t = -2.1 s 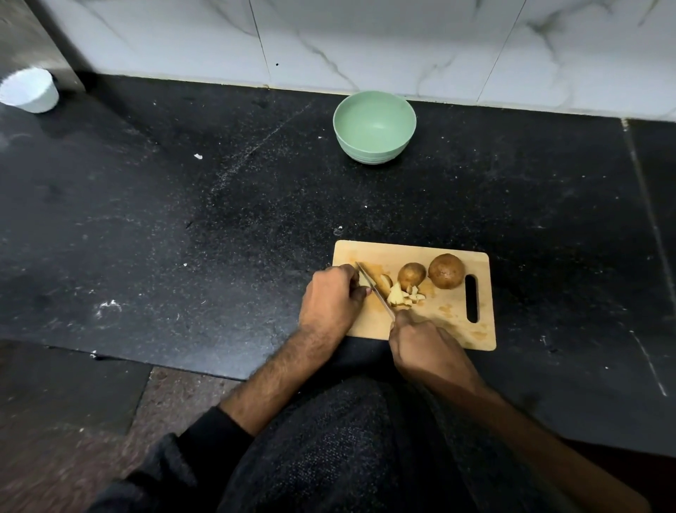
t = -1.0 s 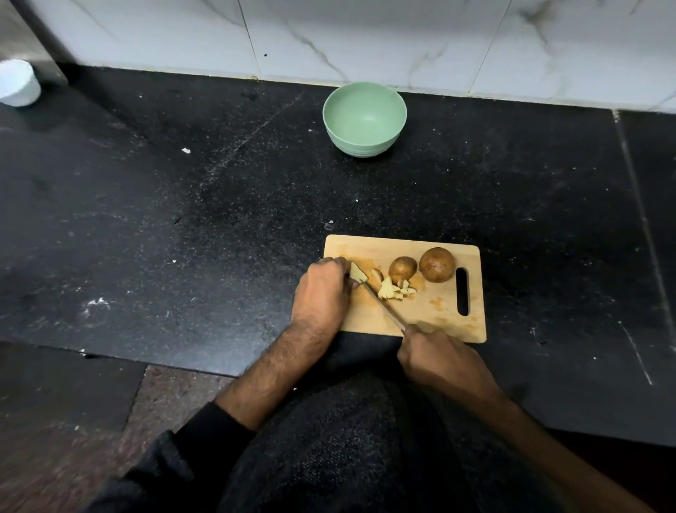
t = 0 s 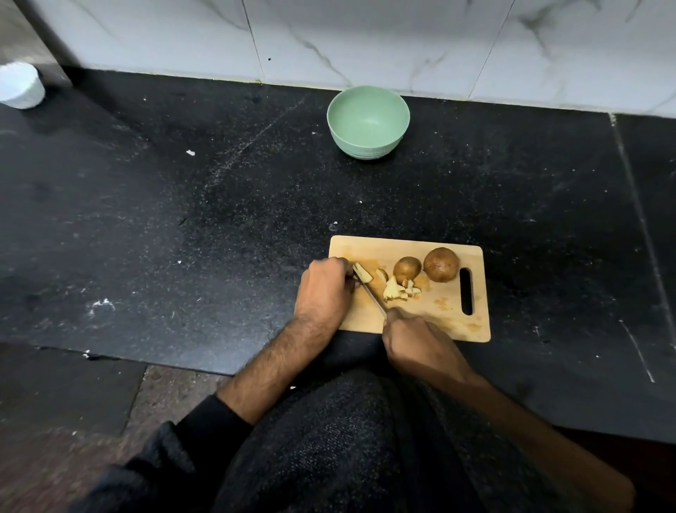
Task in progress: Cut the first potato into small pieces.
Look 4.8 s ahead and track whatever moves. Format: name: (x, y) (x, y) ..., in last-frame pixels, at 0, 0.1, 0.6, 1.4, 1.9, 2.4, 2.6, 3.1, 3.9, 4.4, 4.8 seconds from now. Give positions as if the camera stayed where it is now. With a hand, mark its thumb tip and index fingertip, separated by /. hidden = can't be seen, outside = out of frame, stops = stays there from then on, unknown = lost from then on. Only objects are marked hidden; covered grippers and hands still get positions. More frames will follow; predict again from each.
kitchen knife: (377, 301) (377, 298) (381, 298) (387, 300) (401, 314) (401, 301) (404, 306) (410, 303) stops
chopped potato pieces: (359, 275) (359, 274) (364, 273) (370, 271) (371, 272) (371, 274) (372, 279) (372, 276) (376, 278) (373, 272) (381, 276)
left hand: (355, 277)/(349, 274) (355, 277)/(349, 274) (361, 278)/(354, 273) (362, 273)/(360, 277) (361, 272)/(360, 272) (372, 282)/(370, 260) (368, 290)/(372, 268) (360, 278)/(374, 271) (359, 280)/(374, 276) (372, 268)/(375, 253) (383, 283)/(386, 259)
right hand: (387, 321)/(387, 323) (391, 320)/(391, 322) (392, 318)/(393, 319) (401, 322)/(398, 322) (407, 339)/(411, 340) (407, 324)/(411, 325) (409, 326)/(411, 328) (412, 325)/(416, 326) (412, 323)/(414, 323) (412, 324)/(415, 325) (417, 323)/(420, 325)

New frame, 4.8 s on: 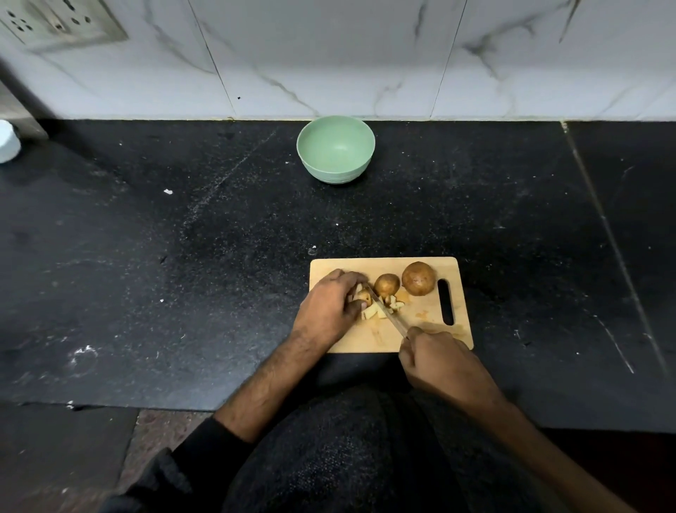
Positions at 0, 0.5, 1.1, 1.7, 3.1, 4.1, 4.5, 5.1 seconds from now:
kitchen knife: (393, 319) (382, 296) (363, 263) (370, 284) (382, 243) (376, 310) (374, 303) (379, 320)
chopped potato pieces: (362, 295) (357, 293) (360, 293) (358, 304) (359, 290) (350, 283) stops
left hand: (364, 302)/(365, 278) (354, 298)/(358, 291) (354, 289)/(361, 285) (351, 299)/(354, 296) (360, 285)/(361, 287) (348, 276)/(354, 277) (342, 275)/(349, 278) (350, 277)/(352, 278)
right hand: (399, 339)/(403, 340) (383, 314)/(388, 316) (356, 282)/(362, 279) (372, 303)/(373, 288) (359, 289)/(375, 275) (375, 324)/(381, 327) (377, 322)/(380, 326) (388, 343)/(390, 330)

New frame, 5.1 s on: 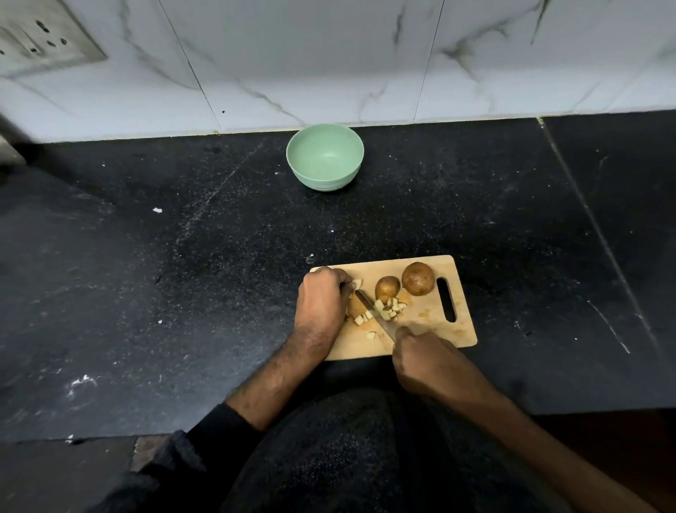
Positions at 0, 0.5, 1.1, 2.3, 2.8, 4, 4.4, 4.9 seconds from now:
kitchen knife: (383, 323) (371, 310) (378, 318) (384, 300) (388, 307) (383, 307) (391, 321) (393, 319)
chopped potato pieces: (355, 286) (352, 287) (354, 285) (357, 288) (360, 294) (362, 295) (361, 289) (367, 308)
left hand: (351, 282)/(352, 283) (339, 289)/(349, 290) (340, 290)/(347, 293) (344, 281)/(350, 283) (363, 285)/(366, 277) (357, 285)/(362, 285) (354, 289)/(359, 286) (341, 287)/(358, 270)
right hand: (395, 345)/(395, 332) (378, 330)/(380, 326) (394, 343)/(391, 326) (388, 320)/(391, 318) (390, 324)/(394, 322) (386, 330)/(388, 323) (398, 341)/(402, 335) (401, 335)/(404, 330)

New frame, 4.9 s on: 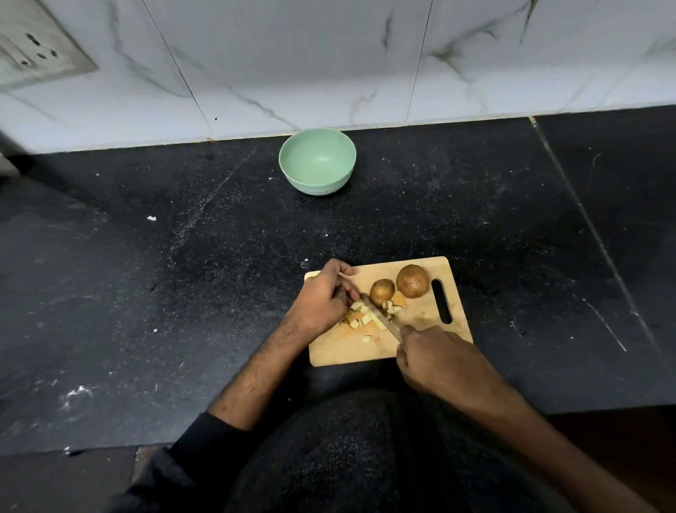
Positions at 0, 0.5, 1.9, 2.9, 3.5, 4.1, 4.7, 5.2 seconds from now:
kitchen knife: (388, 323) (397, 309) (378, 319) (398, 336) (370, 315) stops
chopped potato pieces: (362, 312) (371, 315) (379, 317) (400, 311) stops
small brown potato: (382, 291) (380, 291) (321, 282) (346, 305) stops
left hand: (336, 291)/(352, 274) (348, 275)/(369, 284) (326, 273)/(318, 264) (355, 306)/(348, 293) (346, 315)/(344, 295) (345, 315)/(342, 299) (353, 316)/(347, 292) (348, 315)/(340, 294)
right hand: (395, 338)/(399, 333) (403, 330)/(407, 330) (388, 337)/(393, 341) (407, 358)/(411, 367) (380, 341)/(384, 338) (380, 340)/(384, 332) (381, 340)/(385, 335) (381, 343)/(385, 338)

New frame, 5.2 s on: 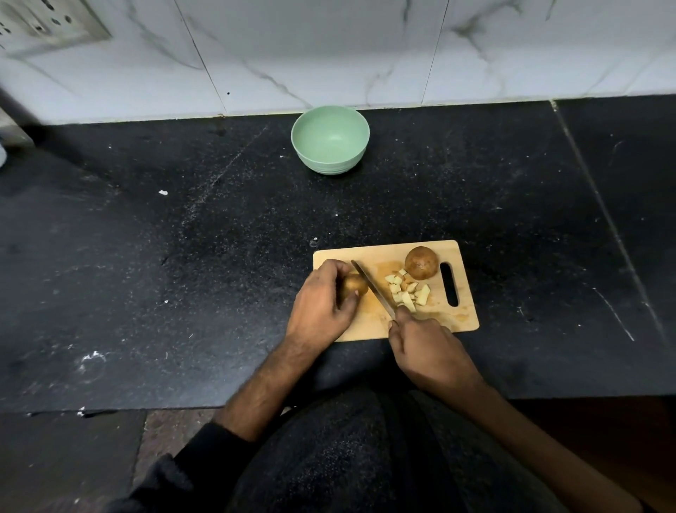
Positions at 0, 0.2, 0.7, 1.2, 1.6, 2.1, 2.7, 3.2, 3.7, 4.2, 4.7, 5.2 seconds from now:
kitchen knife: (380, 297) (383, 304) (377, 299) (380, 294) (366, 292) (366, 293) (366, 290) (359, 282) (352, 275) (355, 286) (372, 276) (374, 286)
small brown potato: (354, 286) (348, 286) (342, 278) (344, 276) stops
left hand: (355, 293)/(348, 272) (354, 293)/(351, 274) (338, 271)/(334, 258) (354, 287)/(340, 260) (355, 286)/(338, 263) (357, 285)/(342, 261) (353, 284)/(343, 259) (350, 285)/(346, 271) (346, 282)/(344, 265) (348, 286)/(343, 263) (351, 291)/(338, 269) (354, 286)/(348, 267)
right hand: (388, 321)/(392, 317) (387, 322)/(391, 320) (383, 321)/(388, 319) (384, 316)/(389, 312) (373, 313)/(378, 315) (372, 316)/(378, 316) (372, 314)/(378, 313) (363, 303)/(371, 304) (363, 296)/(365, 295) (369, 307)/(369, 304) (379, 299)/(383, 302) (381, 307)/(385, 306)

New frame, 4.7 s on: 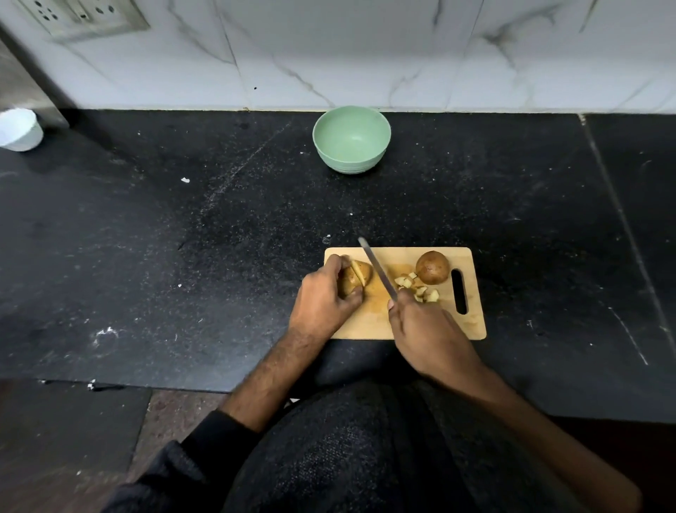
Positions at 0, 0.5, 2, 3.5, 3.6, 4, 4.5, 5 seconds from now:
kitchen knife: (383, 276) (384, 286) (381, 295) (379, 291) (378, 292) (381, 290) (383, 295) (388, 294)
left hand: (360, 290)/(349, 267) (364, 285)/(360, 265) (365, 282)/(358, 263) (368, 292)/(356, 273) (368, 295)/(356, 275) (368, 292)/(353, 280) (369, 290)/(358, 279) (368, 287)/(362, 279)
right hand: (388, 300)/(392, 303) (389, 307)/(393, 307) (390, 316)/(391, 315) (384, 312)/(388, 312) (381, 313)/(388, 313) (387, 311)/(393, 312) (396, 317)/(400, 316) (399, 318)/(400, 315)

